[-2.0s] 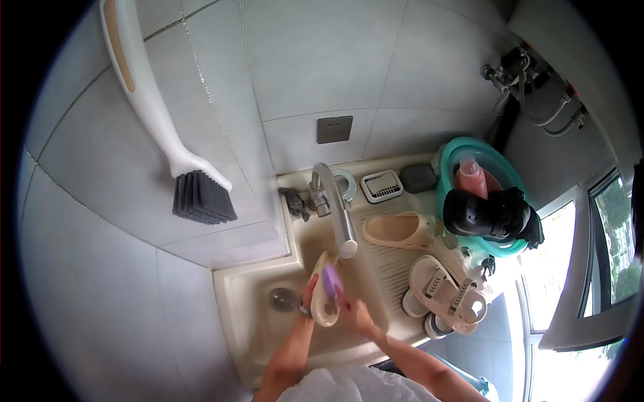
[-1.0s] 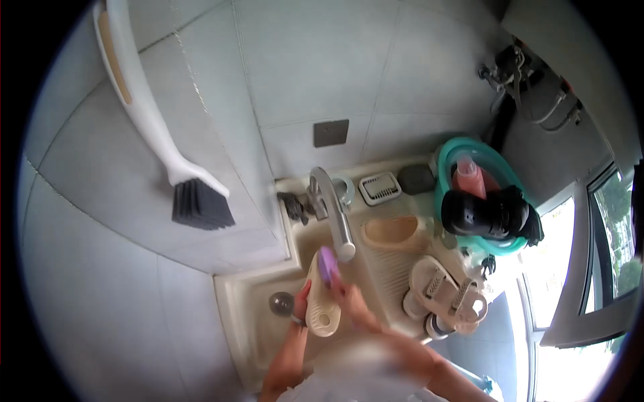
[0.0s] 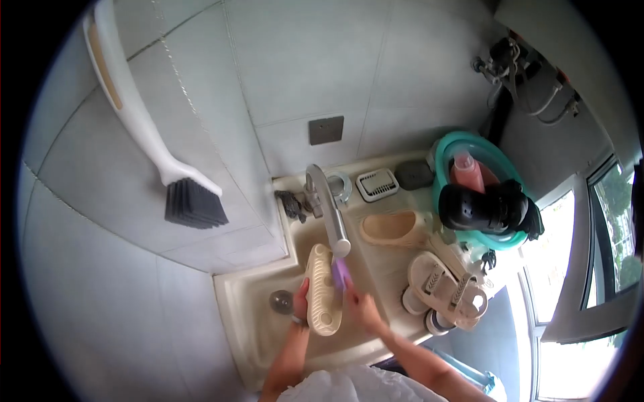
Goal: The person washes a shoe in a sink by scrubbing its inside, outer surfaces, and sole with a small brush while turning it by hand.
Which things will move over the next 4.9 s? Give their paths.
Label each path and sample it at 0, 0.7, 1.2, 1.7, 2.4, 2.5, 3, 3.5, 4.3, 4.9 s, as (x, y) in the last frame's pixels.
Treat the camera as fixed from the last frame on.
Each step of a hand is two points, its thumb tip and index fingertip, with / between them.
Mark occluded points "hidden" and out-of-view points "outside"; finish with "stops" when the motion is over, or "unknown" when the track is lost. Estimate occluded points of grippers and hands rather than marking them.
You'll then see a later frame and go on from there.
beige slide sandal: (323, 290) (324, 298) (325, 293) (321, 291) (333, 286) (328, 284) (320, 273) (325, 284) (321, 275) (315, 277)
small purple scrub brush: (342, 274) (324, 271) (341, 268) (331, 267) (342, 265) (344, 265) (331, 271) (345, 251) (348, 251) (334, 254)
left hand: (306, 279)/(326, 273) (310, 276)/(328, 273) (311, 279)/(329, 276) (308, 276)/(327, 273) (330, 274)/(341, 277) (327, 270)/(339, 273) (319, 265)/(330, 269) (338, 285)/(334, 283) (304, 266)/(323, 258) (312, 267)/(336, 259)
right hand: (349, 289)/(349, 283) (334, 293)/(332, 282) (343, 280)/(340, 275) (339, 286)/(338, 277) (344, 286)/(342, 275) (345, 284)/(343, 273) (334, 295)/(335, 276) (343, 258)/(345, 250) (345, 258)/(348, 235) (339, 277)/(336, 265)

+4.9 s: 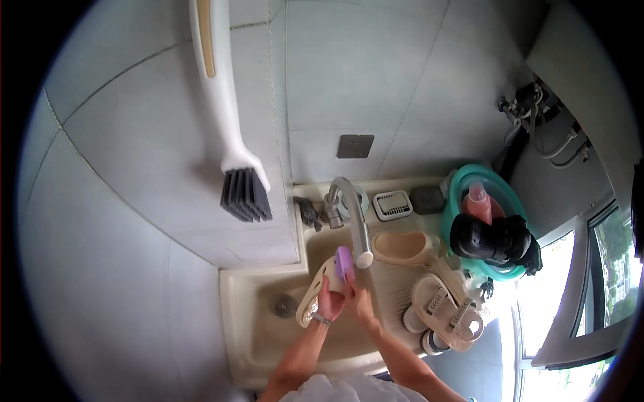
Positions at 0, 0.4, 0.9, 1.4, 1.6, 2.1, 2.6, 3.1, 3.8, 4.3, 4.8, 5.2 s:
beige slide sandal: (323, 285) (321, 284) (320, 293) (332, 293) (334, 290) (329, 283) (356, 279) (330, 292) (345, 290) (345, 298) (333, 312) (333, 312)
small purple scrub brush: (345, 265) (349, 276) (357, 272) (357, 307) (343, 322) stops
left hand: (321, 275)/(345, 271) (320, 275)/(345, 272) (322, 288)/(332, 278) (320, 291)/(331, 283) (320, 289)/(330, 282) (316, 287)/(322, 281) (319, 280)/(318, 277) (307, 289)/(300, 271) (347, 287)/(346, 268) (346, 288)/(342, 263) (335, 312)/(326, 281) (335, 322)/(326, 289)
right hand: (346, 289)/(345, 276) (345, 301)/(345, 290) (359, 289)/(360, 276) (360, 302)/(360, 294) (363, 287)/(366, 269) (335, 264)/(334, 253) (396, 269)/(394, 258) (360, 295)/(348, 292) (363, 282)/(358, 271) (353, 287)/(351, 280) (342, 309)/(340, 296) (344, 316)/(344, 300)

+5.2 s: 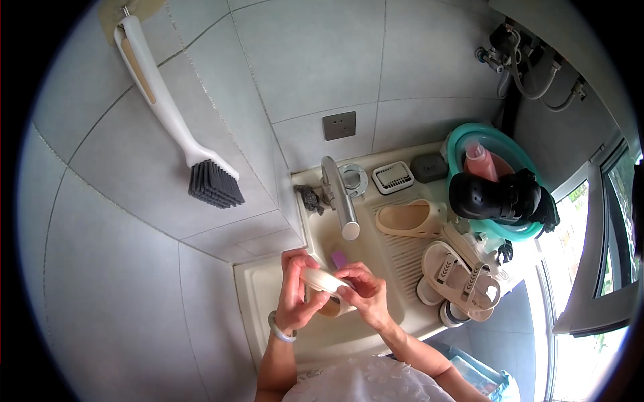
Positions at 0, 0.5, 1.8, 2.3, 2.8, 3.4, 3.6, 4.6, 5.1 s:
beige slide sandal: (326, 286) (328, 286) (337, 291) (338, 290) (338, 290) (344, 278) (347, 272) (345, 274) (337, 275)
left hand: (328, 296)/(315, 264) (333, 295)/(319, 265) (349, 285)/(343, 255) (349, 284)/(342, 255) (348, 285)/(343, 256) (349, 262)/(346, 241) (351, 253)/(345, 233) (346, 257)/(342, 237) (339, 263)/(333, 246)
right hand: (339, 290)/(337, 274) (342, 289)/(340, 273) (351, 280)/(348, 263) (352, 277)/(349, 259) (352, 277)/(349, 261) (354, 254)/(349, 247) (358, 243)/(354, 238) (359, 252)/(359, 246) (354, 193)/(351, 191)

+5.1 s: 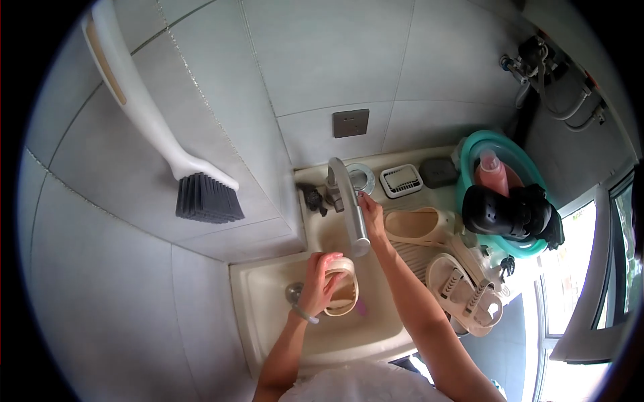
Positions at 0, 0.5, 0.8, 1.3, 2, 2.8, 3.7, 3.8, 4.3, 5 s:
beige slide sandal: (340, 287) (344, 294) (345, 301) (348, 299) (348, 305) (352, 306) (354, 302) (355, 302) (353, 305) (331, 293)
left hand: (342, 274)/(338, 256) (343, 284)/(335, 263) (347, 292)/(340, 270) (349, 298)/(350, 277) (349, 297)/(341, 277) (349, 302)/(348, 280) (356, 307)/(357, 283) (356, 308)/(357, 282) (361, 301)/(345, 270) (329, 308)/(331, 295)
right hand: (361, 197)/(357, 194) (359, 222)/(358, 212) (363, 287)/(362, 279) (370, 296)/(366, 289) (369, 285)/(363, 270) (359, 297)/(354, 278) (367, 299)/(355, 279) (369, 302)/(355, 281) (381, 288)/(368, 270) (354, 229)/(351, 228)

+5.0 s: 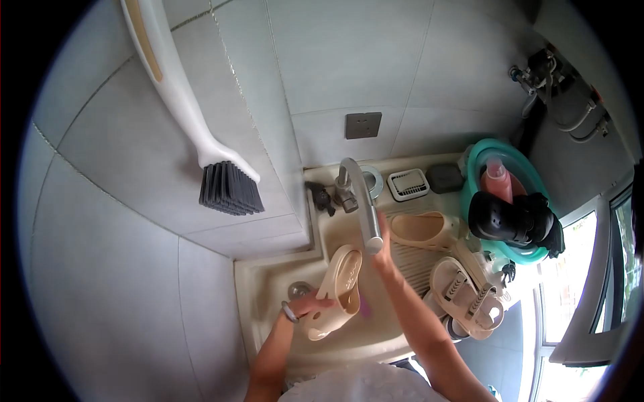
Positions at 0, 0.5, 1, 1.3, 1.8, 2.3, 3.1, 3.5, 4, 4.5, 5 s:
beige slide sandal: (336, 292) (340, 288) (344, 282) (345, 261) (347, 282) (369, 272) (336, 300) (332, 307) (335, 314) (435, 226) (428, 229)
beige slide sandal: (424, 230) (424, 230) (424, 230) (424, 230) (424, 230) (424, 230) (414, 237) (408, 277) (416, 280) (447, 273) (374, 295)
small purple scrub brush: (363, 306) (363, 306) (363, 306) (363, 306) (363, 306) (363, 306) (363, 306) (363, 306) (363, 306) (363, 306) (370, 290)
left hand: (334, 307)/(336, 294) (346, 296)/(346, 282) (354, 289)/(352, 271) (360, 279)/(339, 250) (348, 291)/(352, 274) (378, 247)/(379, 233) (334, 299)/(335, 286) (322, 316)/(315, 306) (316, 333)/(303, 325) (387, 275)/(400, 273) (341, 290)/(372, 291)
right hand: (362, 230)/(359, 228) (365, 193)/(363, 197) (368, 197)/(363, 198) (347, 245)/(359, 235) (358, 259)/(347, 260) (384, 267)/(364, 269) (412, 244)/(405, 248) (406, 298)/(401, 304) (420, 301)/(416, 304) (444, 298)/(441, 303) (387, 310)/(381, 316)

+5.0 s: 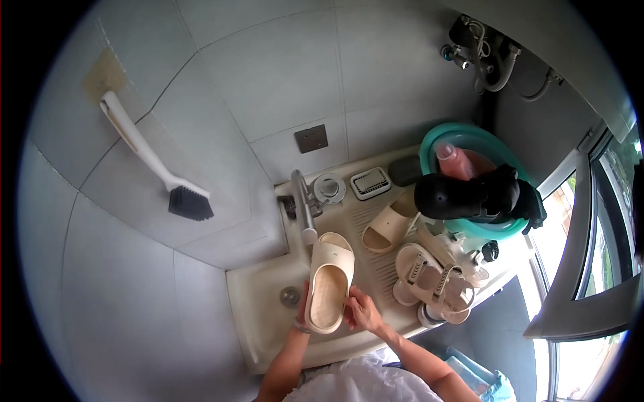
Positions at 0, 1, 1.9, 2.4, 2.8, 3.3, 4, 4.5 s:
beige slide sandal: (329, 282) (321, 288) (316, 300) (318, 301) (321, 292) (320, 292) (327, 294) (320, 296)
small purple scrub brush: (327, 276) (343, 261) (330, 256) (328, 266) (334, 257) (331, 257) (337, 249) (327, 253)
left hand: (308, 283)/(338, 283) (305, 302)/(315, 302) (324, 266)/(321, 262) (323, 265)/(320, 265) (317, 263)/(314, 265) (316, 263)/(314, 262) (328, 269)/(323, 265) (322, 273)/(321, 268)
right hand: (348, 297)/(345, 304) (347, 268)/(342, 273) (336, 279)/(336, 266) (335, 282)/(334, 270) (337, 267)/(338, 259) (336, 273)/(334, 262) (342, 261)/(342, 254) (336, 264)/(334, 263)

